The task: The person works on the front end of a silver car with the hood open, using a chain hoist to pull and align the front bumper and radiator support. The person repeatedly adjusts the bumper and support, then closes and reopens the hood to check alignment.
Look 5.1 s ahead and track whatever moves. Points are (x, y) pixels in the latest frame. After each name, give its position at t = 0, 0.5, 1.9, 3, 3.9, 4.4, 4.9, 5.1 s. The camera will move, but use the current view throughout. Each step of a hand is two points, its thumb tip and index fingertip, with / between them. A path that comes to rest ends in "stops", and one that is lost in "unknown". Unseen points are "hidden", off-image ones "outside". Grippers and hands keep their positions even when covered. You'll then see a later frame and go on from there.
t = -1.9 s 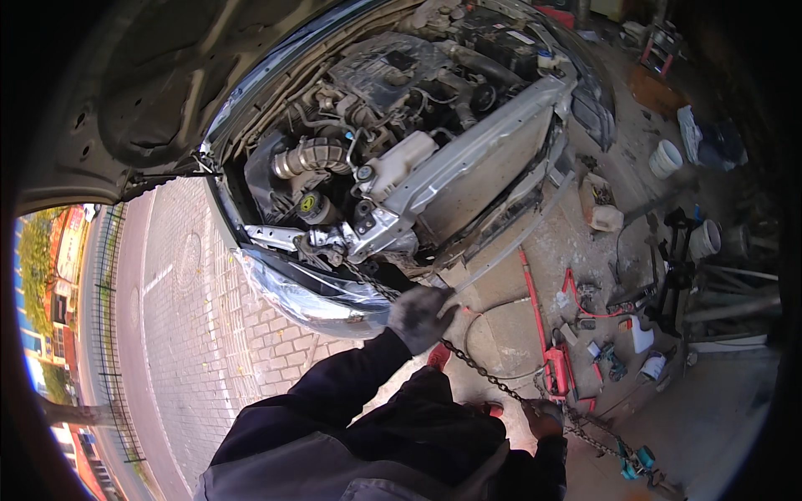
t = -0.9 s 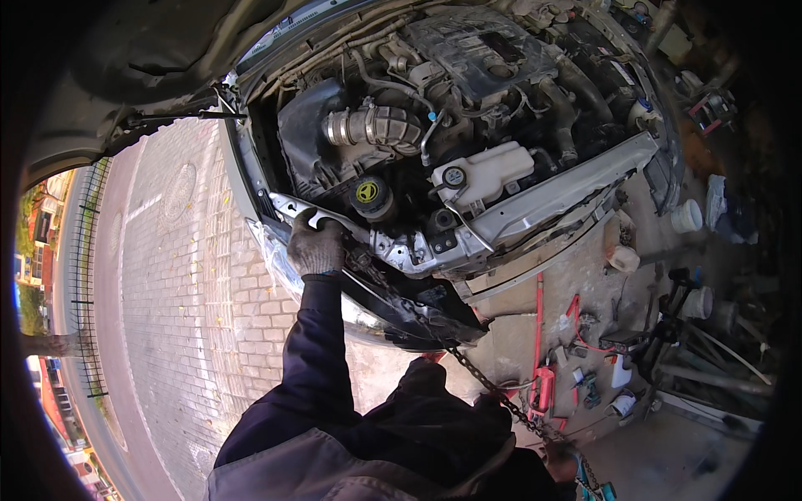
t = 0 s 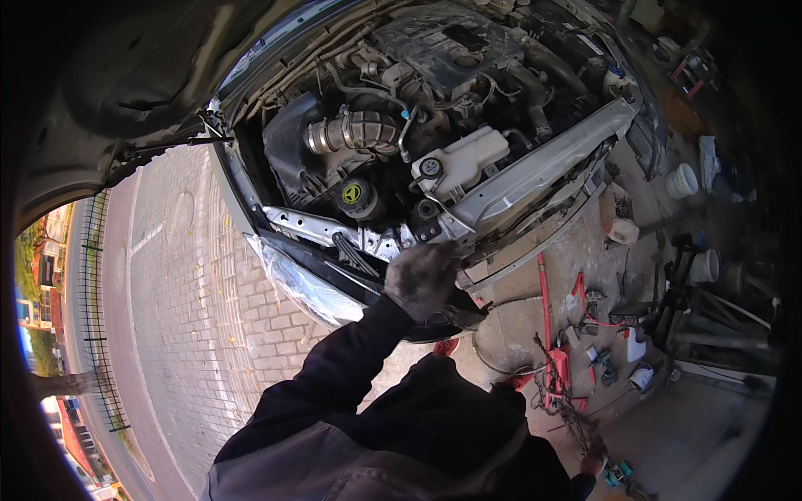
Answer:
steel pulling chain: (551, 382) hidden hidden hidden hidden (576, 417) stops
car headlight assembly: (345, 296) (345, 296) (381, 297) (389, 299) (390, 290) stops
left hand: (452, 266)/(455, 250) (358, 196)/(343, 188) (347, 194)/(341, 193) (348, 199)/(339, 195) (343, 191)/(335, 193) (333, 186)/(323, 182) (612, 344)/(608, 348) (629, 334)/(627, 342)
right hand: (603, 440)/(597, 441) (517, 324)/(513, 317) (475, 291)/(473, 302) (475, 297)/(471, 293) (510, 304)/(511, 290) (578, 381)/(562, 381) (619, 323)/(610, 302) (641, 325)/(641, 288)

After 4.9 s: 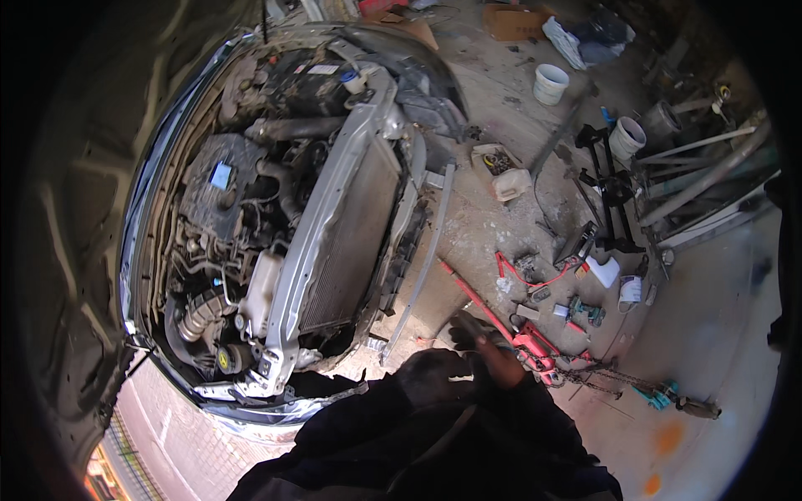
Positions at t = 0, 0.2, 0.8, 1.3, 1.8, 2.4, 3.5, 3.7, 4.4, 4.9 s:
left hand: (460, 377)/(470, 375) (491, 347)/(507, 347) (481, 321)/(487, 322) (531, 150)/(530, 154) (495, 42)/(491, 51) (490, 25)/(504, 39) (545, 15)/(540, 10) (549, 38)/(543, 34) (547, 39)/(542, 31) (542, 35)/(534, 29)
right hand: (474, 341)/(460, 319) (485, 341)/(471, 296) (611, 278)/(594, 267) (583, 145)/(566, 147) (531, 52)/(508, 60) (542, 50)/(530, 44) (532, 23)/(520, 19) (523, 15)/(514, 22) (518, 31)/(514, 35) (542, 32)/(540, 40)

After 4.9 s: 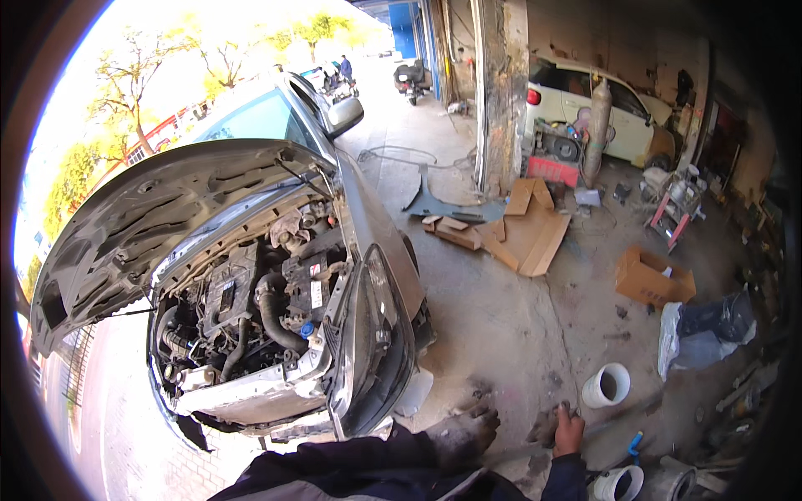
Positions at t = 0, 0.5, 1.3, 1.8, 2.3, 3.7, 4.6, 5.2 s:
pair of dirty grey work gloves: (508, 428) (484, 448) (481, 442) (482, 443) (480, 443) (453, 423) (334, 341) (331, 341)
left hand: (482, 451)/(496, 431) (494, 465)/(501, 461) (498, 459)/(515, 448) (498, 459)/(513, 436) (500, 457)/(512, 431) (448, 426)/(447, 394) (395, 453)/(402, 445) (396, 448)/(389, 444)
right hand: (559, 405)/(550, 409) (506, 422)/(499, 429) (511, 417)/(502, 431) (521, 414)/(509, 426) (523, 409)/(513, 422) (482, 413)/(471, 412) (511, 470)/(508, 469) (523, 464)/(520, 464)

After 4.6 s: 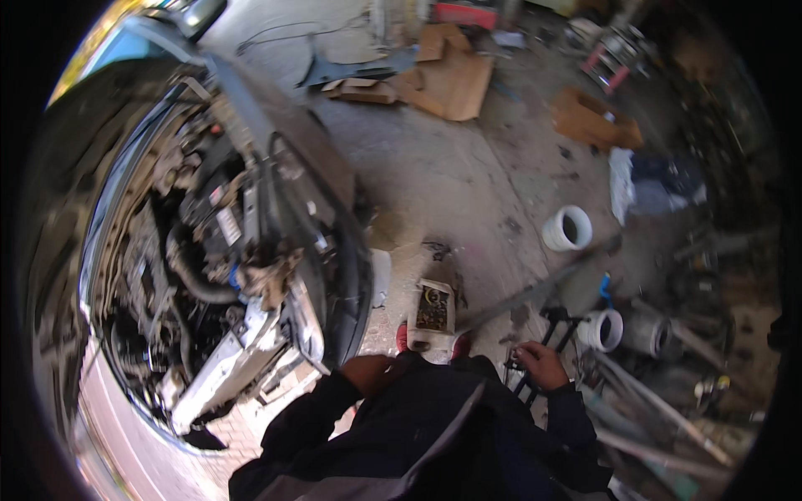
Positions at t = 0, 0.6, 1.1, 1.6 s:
left hand: (396, 376)/(398, 362) (394, 369)/(383, 366) (491, 336)/(483, 335) (510, 237)/(501, 235)
right hand: (519, 352)/(515, 351) (527, 342)/(523, 340) (628, 298)/(623, 298) (735, 213)/(745, 204)

